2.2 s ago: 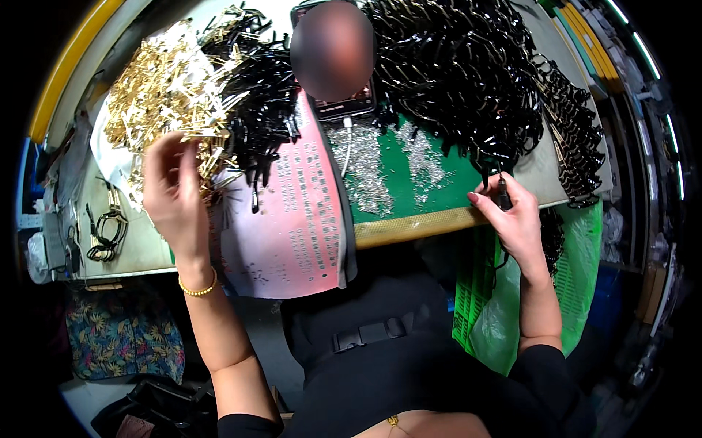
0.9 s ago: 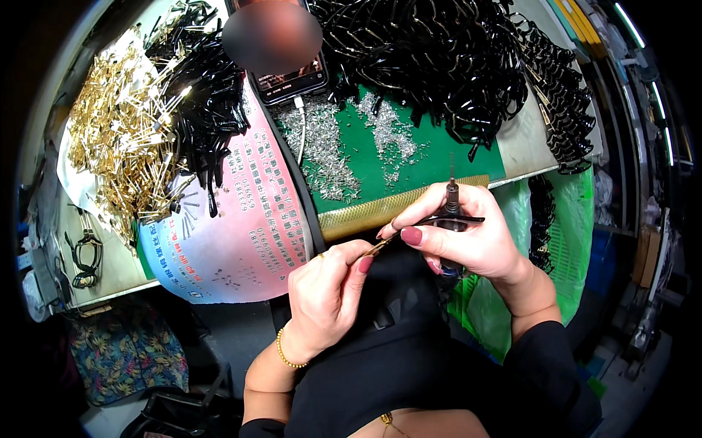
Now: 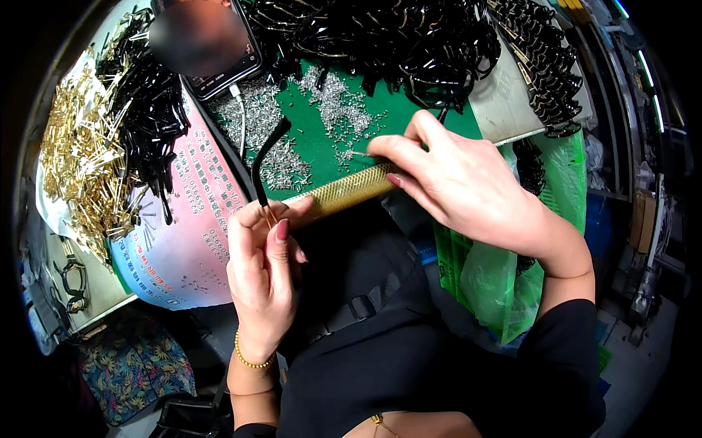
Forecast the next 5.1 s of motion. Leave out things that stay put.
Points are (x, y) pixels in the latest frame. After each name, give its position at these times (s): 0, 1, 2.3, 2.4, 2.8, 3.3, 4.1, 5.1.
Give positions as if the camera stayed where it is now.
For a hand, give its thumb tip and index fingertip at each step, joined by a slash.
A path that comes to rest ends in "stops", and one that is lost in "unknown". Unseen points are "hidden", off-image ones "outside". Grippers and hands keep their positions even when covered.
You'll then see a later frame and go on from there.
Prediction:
black electric screwdriver: (397, 170) hidden hidden hidden hidden (401, 201) (418, 202) (389, 258)
black temple tip: (261, 155) (281, 144) (133, 227) (131, 229) (165, 191) (237, 243) (305, 300) (303, 308)
black temple tip: hidden hidden hidden hidden hidden (359, 212) (374, 205) (362, 262)
gold metal temple piece: (270, 217) (288, 205) hidden hidden (139, 211) hidden hidden hidden
gold metal temple piece: hidden hidden hidden hidden hidden hidden (294, 219) (346, 265)
left hand: (278, 223)/(276, 204) (295, 214)/(289, 193) (131, 253)/(120, 235) (129, 252)/(119, 235) (137, 206)/(132, 199) (183, 229)/(184, 219) (289, 236)/(295, 222) (313, 277)/(321, 255)
right hand: (406, 173)/(385, 147) (394, 170)/(349, 143) (193, 162)/(175, 150) (186, 159)/(172, 150) (190, 171)/(179, 157) (367, 224)/(346, 206) (377, 225)/(354, 204) (380, 273)/(375, 255)

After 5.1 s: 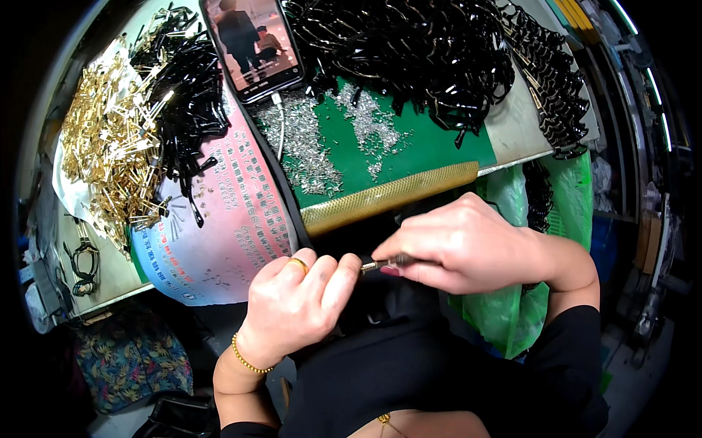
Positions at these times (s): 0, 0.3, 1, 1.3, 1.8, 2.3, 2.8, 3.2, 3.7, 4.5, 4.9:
black electric screwdriver: (408, 261) (419, 180) (397, 177) (388, 177) (418, 230) (457, 121) (530, 175) (351, 241) hidden hidden hidden
black eyeglass front frame: hidden hidden hidden hidden hidden hidden (430, 202) (297, 277) (240, 179) (267, 205) (267, 220)
black temple tip: (325, 306) (324, 308) (326, 217) (288, 226) (248, 247) (206, 268) (162, 327) hidden hidden hidden hidden
black temple tip: (384, 264) (335, 210) (327, 133) (312, 142) (330, 138) (175, 181) (118, 286) (182, 211) (195, 208) (223, 203) (158, 156)
gold metal temple piece: (367, 267) (322, 233) (341, 185) (313, 194) (320, 190) (224, 209) hidden hidden hidden (168, 246) (204, 159)
left hand: (335, 277)/(345, 257) (322, 241)/(329, 228) (349, 198)/(353, 186) (317, 204)/(329, 199) (325, 206)/(322, 181) (236, 219)/(245, 199) (181, 262)/(183, 229) (223, 225)/(229, 207) (295, 219)/(304, 214) (253, 202)/(268, 187) (212, 164)/(220, 157)
right hand: (400, 274)/(396, 258) (427, 190)/(407, 162) (417, 187)/(388, 166) (416, 188)/(379, 164) (374, 210)/(352, 179) (444, 136)/(454, 100) (481, 154)/(489, 139) (358, 248)/(341, 221) (371, 194)/(336, 162) (393, 172)/(359, 143) (394, 169)/(347, 136)

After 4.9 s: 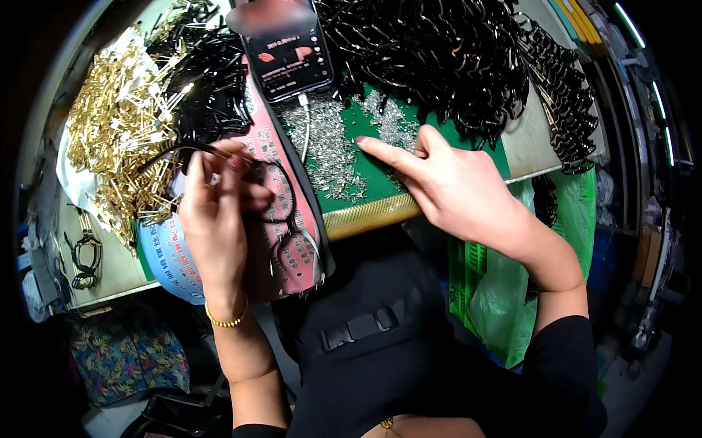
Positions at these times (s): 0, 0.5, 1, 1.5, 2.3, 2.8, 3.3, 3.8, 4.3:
black electric screwdriver: hidden hidden (417, 205) (421, 208) (415, 203) (408, 198) (362, 180) (416, 197) (412, 198)
black eyeglass front frame: (287, 222) (299, 281) (322, 270) (316, 275) (311, 276) (314, 277) (294, 213) (273, 191) (273, 191)
black temple tip: hidden (264, 142) (317, 178) (283, 154) (288, 149) (289, 148) hidden hidden hidden
black temple tip: (175, 149) (213, 155) (253, 176) (216, 181) (231, 157) (232, 147) (200, 133) (164, 92) (164, 92)
gold metal temple piece: (225, 155) (259, 177) hidden hidden (282, 185) (283, 181) (256, 149) (229, 114) (229, 114)
left hand: (232, 161)/(240, 155) (267, 192)/(276, 180) (279, 211)/(281, 192) (279, 197)/(290, 189) (281, 198)/(287, 188) (285, 197)/(289, 183) (239, 147)/(250, 137) (150, 234)/(173, 193) (234, 277)/(229, 273)
right hand: (415, 178)/(372, 143) (374, 226)/(317, 209) (374, 227)/(321, 210) (380, 227)/(324, 212) (370, 220)/(320, 202) (359, 209)/(320, 191) (381, 187)/(354, 162) (417, 212)/(373, 191) (413, 210)/(356, 186)

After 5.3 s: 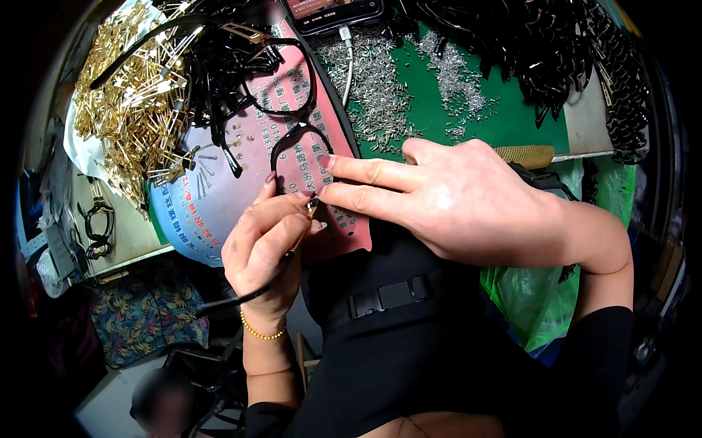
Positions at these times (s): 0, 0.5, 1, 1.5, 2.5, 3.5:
black electric screwdriver: (510, 181) (508, 174) (507, 164) (512, 160) (432, 176) (541, 136)
black temple tip: (244, 298) (252, 299) (257, 304) (287, 267) hidden hidden
black temple tip: (148, 38) (134, 59) (146, 78) hidden hidden hidden
gold metal temple piece: (241, 32) (228, 44) (229, 49) hidden hidden hidden
left hand: (314, 218)/(303, 216) (309, 221)/(303, 215) (307, 216)/(303, 218) (322, 214)/(308, 208) (112, 165)/(115, 164) (253, 192)/(253, 168)
right hand: (410, 207)/(339, 189) (398, 209)/(338, 196) (386, 215)/(344, 180) (389, 197)/(352, 166) (395, 201)/(392, 188) (526, 138)/(539, 132)

